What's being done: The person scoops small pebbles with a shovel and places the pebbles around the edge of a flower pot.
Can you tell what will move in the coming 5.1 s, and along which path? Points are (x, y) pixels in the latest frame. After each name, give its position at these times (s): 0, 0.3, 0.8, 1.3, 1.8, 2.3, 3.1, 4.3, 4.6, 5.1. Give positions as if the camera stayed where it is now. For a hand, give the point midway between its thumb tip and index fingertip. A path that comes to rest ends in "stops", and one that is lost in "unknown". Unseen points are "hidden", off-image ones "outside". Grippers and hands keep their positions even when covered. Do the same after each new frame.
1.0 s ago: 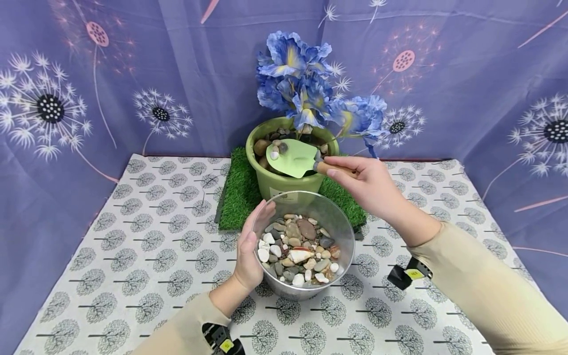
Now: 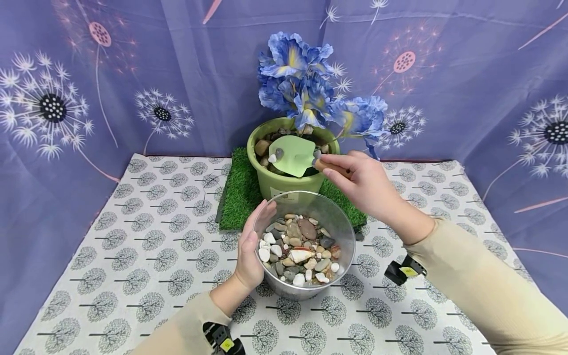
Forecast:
green shovel with wooden handle: (302, 157) (298, 153) (303, 154) (305, 183) (307, 201) (326, 225) (314, 228) (311, 253) stops
scoop of pebbles with a seashell: (301, 255) (301, 255) (301, 255) (301, 255) (301, 255) (301, 255) (301, 255) (281, 265) (279, 263) (274, 265)
right hand: (325, 164) (323, 163) (332, 168) (345, 195) (348, 212) (355, 226) (345, 225) (338, 256) (333, 256) (338, 255)

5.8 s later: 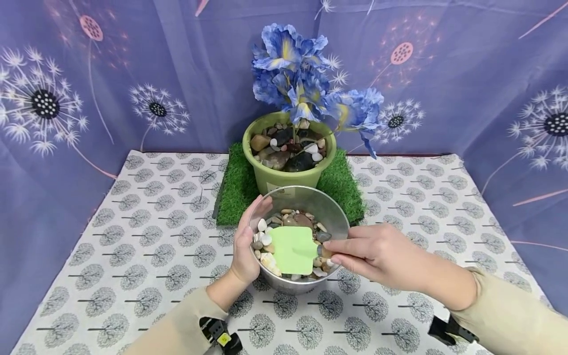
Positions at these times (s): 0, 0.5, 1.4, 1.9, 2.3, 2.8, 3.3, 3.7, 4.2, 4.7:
green shovel with wooden handle: (302, 250) (302, 247) (300, 244) (301, 242) (300, 244) (300, 242) (302, 242) (306, 238) (311, 225) (317, 210)
scoop of pebbles with a seashell: (268, 257) (267, 252) (264, 246) (264, 244) (265, 247) (264, 244) (266, 242) (269, 237) (275, 222) (280, 206)
right hand: (332, 256) (338, 252) (334, 254) (335, 253) (335, 255) (334, 254) (337, 253) (342, 250) (347, 238) (352, 224)

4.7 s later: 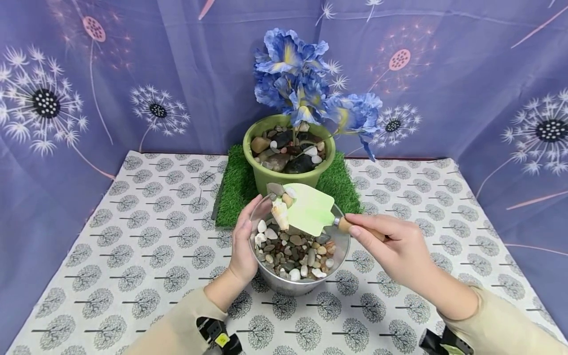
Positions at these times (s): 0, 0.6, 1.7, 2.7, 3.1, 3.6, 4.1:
green shovel with wooden handle: (317, 211) (324, 201) (321, 176) (324, 163) (327, 157) (331, 157) (335, 161)
scoop of pebbles with a seashell: (281, 207) (288, 197) (288, 170) (294, 160) (290, 166) stops
right hand: (352, 225) (357, 216) (350, 190) (346, 175) (350, 171) (354, 170) (358, 175)

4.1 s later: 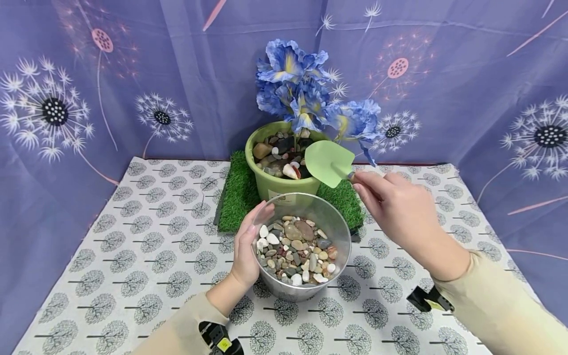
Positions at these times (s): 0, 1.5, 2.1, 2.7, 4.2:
green shovel with wooden handle: (335, 166) (355, 196) (372, 206) (386, 227) (380, 241)
right hand: (358, 180) (387, 216) (394, 232) (400, 248) (394, 265)

